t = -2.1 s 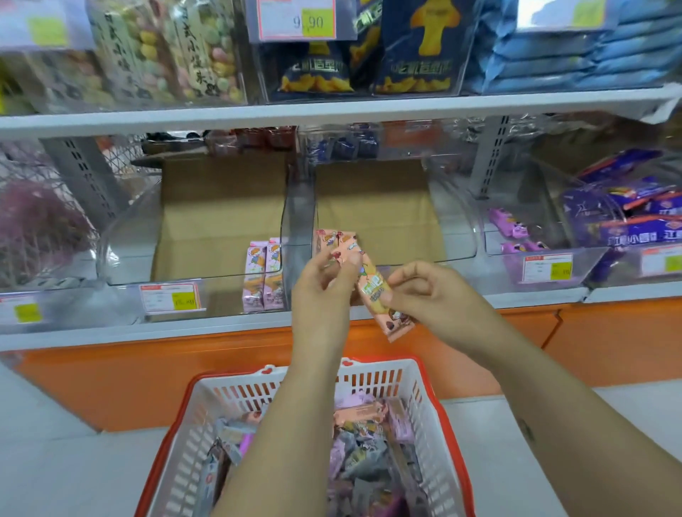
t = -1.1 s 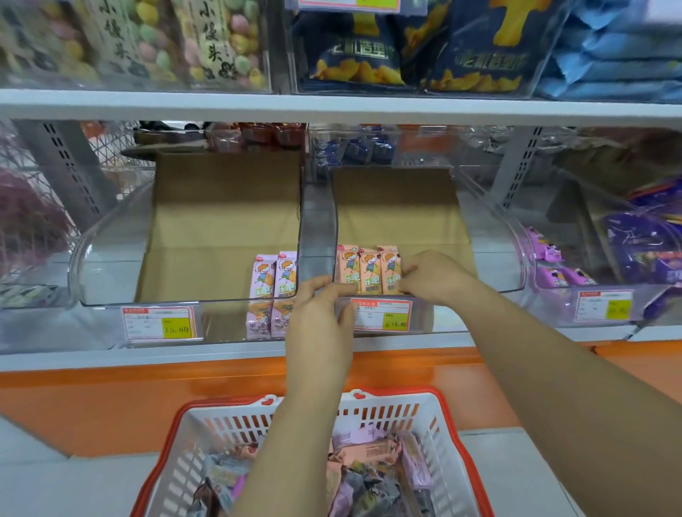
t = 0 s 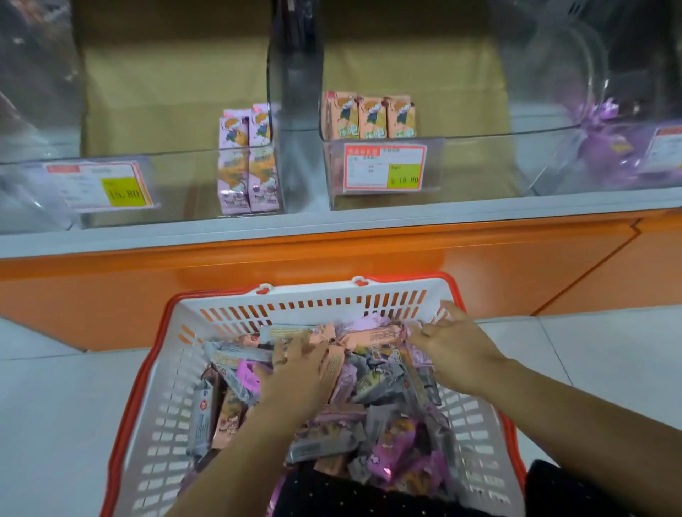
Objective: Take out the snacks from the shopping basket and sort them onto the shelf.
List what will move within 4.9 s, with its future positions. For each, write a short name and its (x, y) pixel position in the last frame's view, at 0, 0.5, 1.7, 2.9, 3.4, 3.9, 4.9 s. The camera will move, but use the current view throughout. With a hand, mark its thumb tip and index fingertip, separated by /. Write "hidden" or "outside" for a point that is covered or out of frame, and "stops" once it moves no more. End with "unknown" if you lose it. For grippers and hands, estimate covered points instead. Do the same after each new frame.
light pink snack packet: (418, 350) (421, 320) (119, 64) (210, 164) (216, 166) stops
left hand: (325, 371)/(327, 332) (323, 376)/(325, 330) (127, 69)/(118, 70) (174, 133)/(194, 119) (249, 332)/(269, 317) (268, 391)/(277, 353) (268, 379)/(280, 354)
right hand: (431, 354)/(405, 324) (412, 321)/(410, 299) (271, 125)/(262, 67) (274, 186)/(244, 108) (350, 333)/(341, 323) (372, 349)/(361, 316) (351, 312)/(358, 318)

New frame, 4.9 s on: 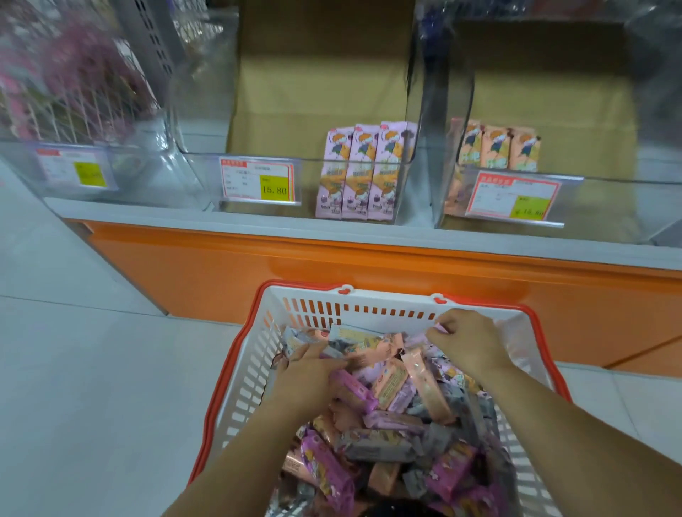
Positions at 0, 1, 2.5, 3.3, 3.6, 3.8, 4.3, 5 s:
light pink snack packet: (432, 337) (397, 241) (312, 169) stops
orange snack packet: (373, 353) (373, 353) (373, 353) (373, 353) (373, 353) (373, 353) (361, 359) (319, 306)
left hand: (340, 374)/(351, 353) (351, 263)/(340, 219) (287, 142)/(289, 168) (266, 364)/(273, 338) (262, 375)/(268, 350) (262, 376)/(268, 357) (263, 368)/(271, 348) (275, 325)/(284, 309)
right hand: (429, 327)/(434, 334) (425, 257)/(432, 225) (392, 228)/(397, 153) (393, 372)/(385, 352) (391, 354)/(390, 324) (376, 354)/(380, 318) (367, 352)/(363, 344) (328, 299)/(359, 300)

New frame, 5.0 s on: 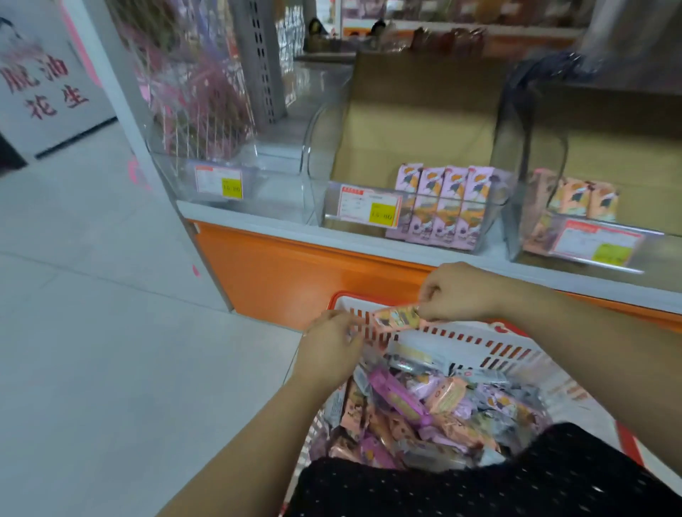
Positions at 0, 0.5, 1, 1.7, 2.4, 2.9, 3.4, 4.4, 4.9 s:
orange snack packet: (399, 318) (493, 230) outside (629, 221) stops
gray snack packet: hidden hidden (517, 379) (517, 379) (517, 379) (490, 372) (521, 343) (437, 183) (197, 113)
left hand: (359, 330)/(364, 316) (491, 233)/(483, 165) (600, 250)/(623, 192) (576, 264)/(607, 216) (424, 361)/(430, 341) (422, 376)/(424, 352) (480, 339)/(477, 341) (425, 207)/(415, 188) (207, 134)/(206, 123)
right hand: (414, 312)/(439, 317) (487, 240)/(488, 218) outside (636, 204)/(617, 194) (512, 379)/(511, 381) (491, 384)/(502, 388) (525, 339)/(524, 359) (468, 209)/(456, 232) (299, 145)/(290, 114)

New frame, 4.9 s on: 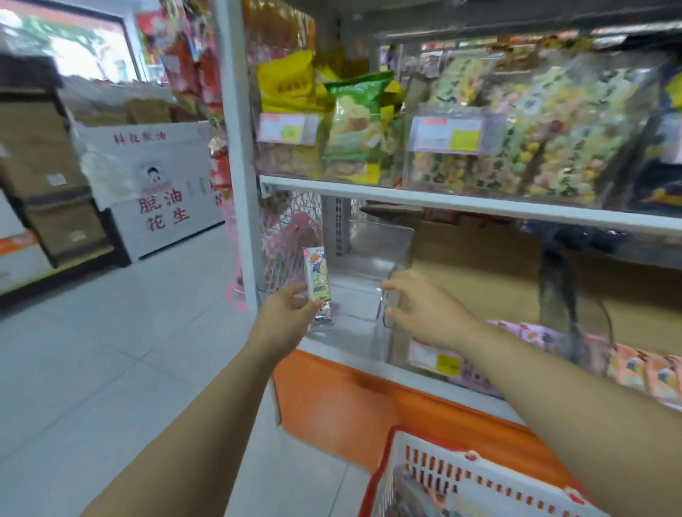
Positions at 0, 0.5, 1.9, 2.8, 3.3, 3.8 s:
gray snack packet: (318, 285) (334, 295) (325, 308) stops
gray snack packet: hidden hidden hidden (416, 487) (427, 448) (482, 455)
left hand: (321, 298)/(318, 288) (326, 300)/(321, 292) (374, 407)/(388, 396) (380, 496)/(389, 469) (422, 442)/(419, 461) (479, 449)/(488, 440)
right hand: (384, 307)/(377, 282) (374, 282)/(371, 286) (410, 439)/(403, 444) (427, 503)/(416, 506) (442, 465)/(449, 459) (495, 515)/(479, 470)

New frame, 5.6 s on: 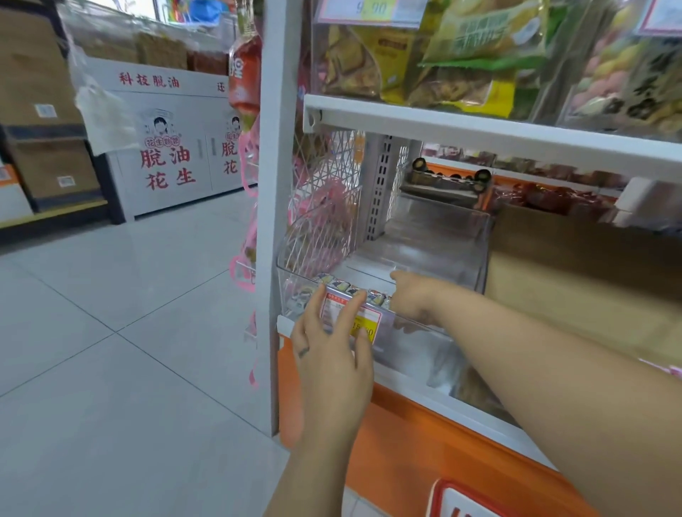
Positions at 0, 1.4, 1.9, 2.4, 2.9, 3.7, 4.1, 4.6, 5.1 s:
gray snack packet: (378, 303) (377, 317) stops
gray snack packet: hidden outside outside outside (548, 457) (408, 318) (403, 330) stops
left hand: (363, 324)/(374, 286) outside/(441, 511) outside (583, 505)/(543, 454) (503, 365)/(468, 342) (368, 337)/(357, 295) (371, 342)/(359, 300) (430, 511)/(434, 479) outside
right hand: (397, 310)/(395, 291) outside outside outside (523, 477)/(539, 384) (407, 307)/(409, 314) (396, 289)/(393, 272) (528, 514)/(508, 498) outside

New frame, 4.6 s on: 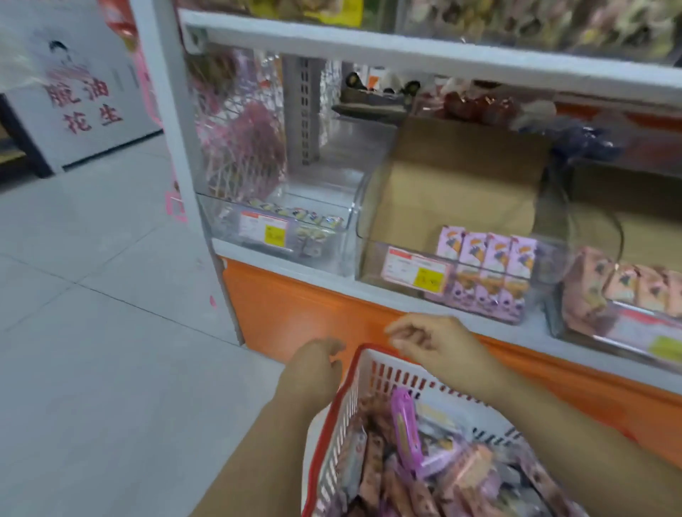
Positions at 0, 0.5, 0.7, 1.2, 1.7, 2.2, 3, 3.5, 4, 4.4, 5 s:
gray snack packet: (437, 418) (437, 418) (437, 418) (437, 428) (434, 426) (427, 356) (290, 141) (341, 216) (345, 230) (342, 234) (331, 247)
left hand: (337, 356)/(344, 339) (342, 405)/(347, 386) (346, 405)/(348, 381) (358, 400)/(358, 375) (349, 406)/(353, 382) (409, 366)/(409, 349) (299, 160)/(300, 154) (331, 230)/(322, 229) (339, 229)/(344, 216) (339, 219)/(346, 212) (332, 336)/(351, 327)
right hand: (392, 341)/(380, 334) (440, 428)/(427, 398) (450, 432)/(431, 416) (444, 424)/(432, 405) (443, 432)/(442, 411) (435, 383)/(429, 349) (361, 189)/(351, 158) (359, 195)/(339, 179) (360, 195)/(341, 178) (359, 193)/(340, 177) (392, 361)/(386, 361)

